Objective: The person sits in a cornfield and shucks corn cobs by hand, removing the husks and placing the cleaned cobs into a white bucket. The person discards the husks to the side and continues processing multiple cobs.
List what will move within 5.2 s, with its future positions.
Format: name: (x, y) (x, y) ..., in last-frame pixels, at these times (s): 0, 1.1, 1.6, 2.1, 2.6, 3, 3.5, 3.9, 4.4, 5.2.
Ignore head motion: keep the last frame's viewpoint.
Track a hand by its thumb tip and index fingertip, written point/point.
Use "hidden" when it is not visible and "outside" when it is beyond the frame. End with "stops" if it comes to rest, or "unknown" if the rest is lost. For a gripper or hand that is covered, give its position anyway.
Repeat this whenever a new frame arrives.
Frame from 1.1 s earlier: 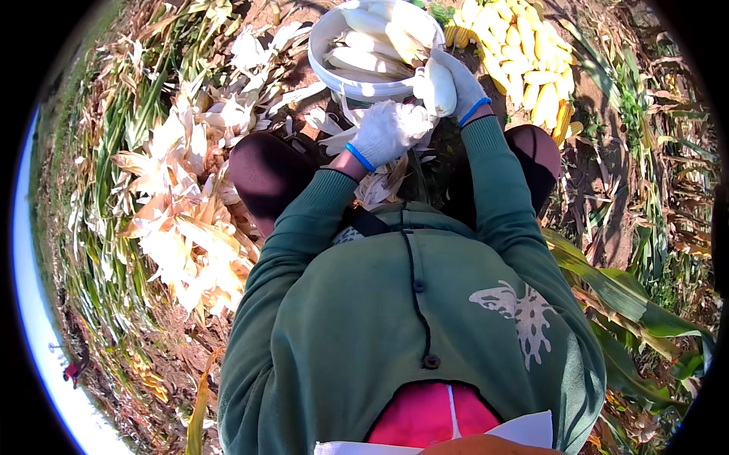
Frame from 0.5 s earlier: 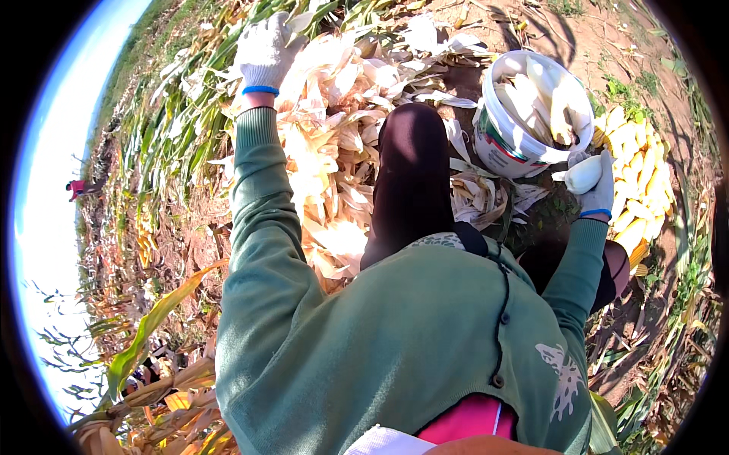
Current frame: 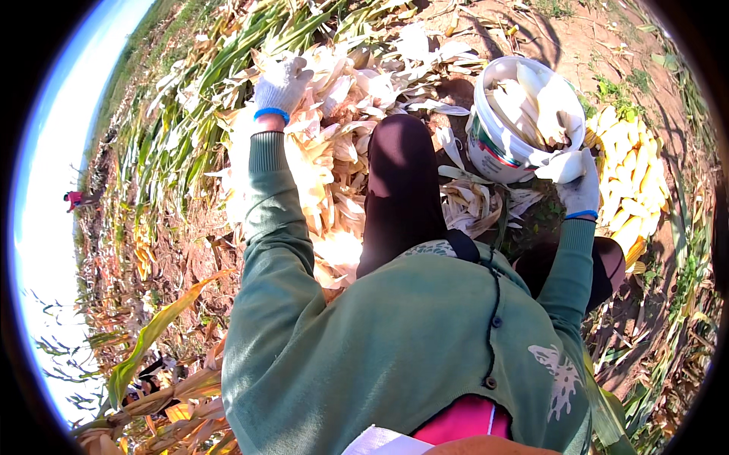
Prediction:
ear of corn with pale husk: (565, 167) (530, 154) (528, 152) (523, 147) (535, 140) (557, 166) (528, 166) (525, 161) (529, 157) (536, 161)
left hand: (309, 74)/(304, 67) (530, 135)/(535, 145) (523, 120)/(530, 129) (513, 131)/(518, 137) (510, 139)/(514, 144) (526, 146)/(531, 153) (530, 136)/(531, 142) (521, 129)/(524, 138) (510, 124)/(514, 134) (528, 131)/(530, 143)
right hand: (583, 150)/(574, 147) (515, 175)/(535, 164) (520, 173)/(520, 166) (512, 171)/(532, 162) (522, 162)/(542, 155) (559, 168)/(555, 166) (534, 164)/(524, 156) (523, 170)/(526, 158) (535, 165)/(529, 163) (548, 168)/(539, 158)

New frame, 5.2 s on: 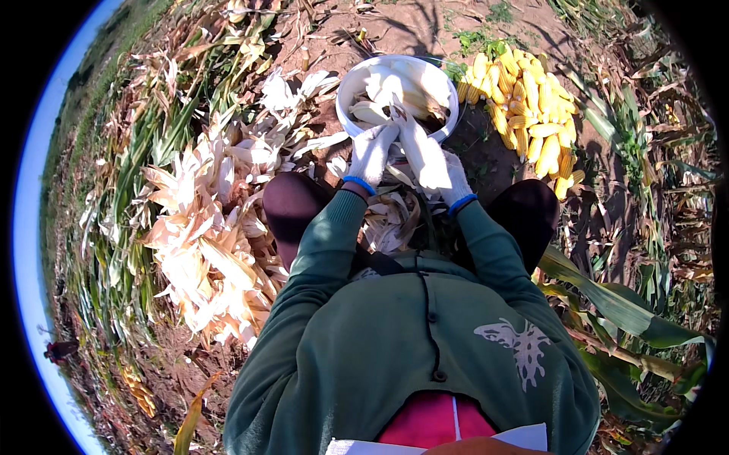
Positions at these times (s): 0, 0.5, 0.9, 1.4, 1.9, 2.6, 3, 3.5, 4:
ear of corn with pale husk: (419, 150) (418, 153) (431, 144) (441, 150) (465, 146) (426, 151) (415, 152) (442, 144) (445, 135)
left hand: (395, 130)/(403, 138) (388, 133)/(393, 140) (386, 130)/(396, 133) (393, 131)/(398, 136) (417, 145)/(425, 153) (406, 124)/(403, 120) (390, 124)/(401, 133) (376, 121)/(391, 130) (398, 127)/(404, 130)
right hand: (436, 149)/(423, 145) (427, 149)/(420, 154) (456, 135)/(423, 138) (455, 136)/(438, 139) (490, 133)/(474, 134) (432, 141)/(420, 143) (424, 146)/(414, 145) (442, 140)/(434, 140) (446, 135)/(436, 130)

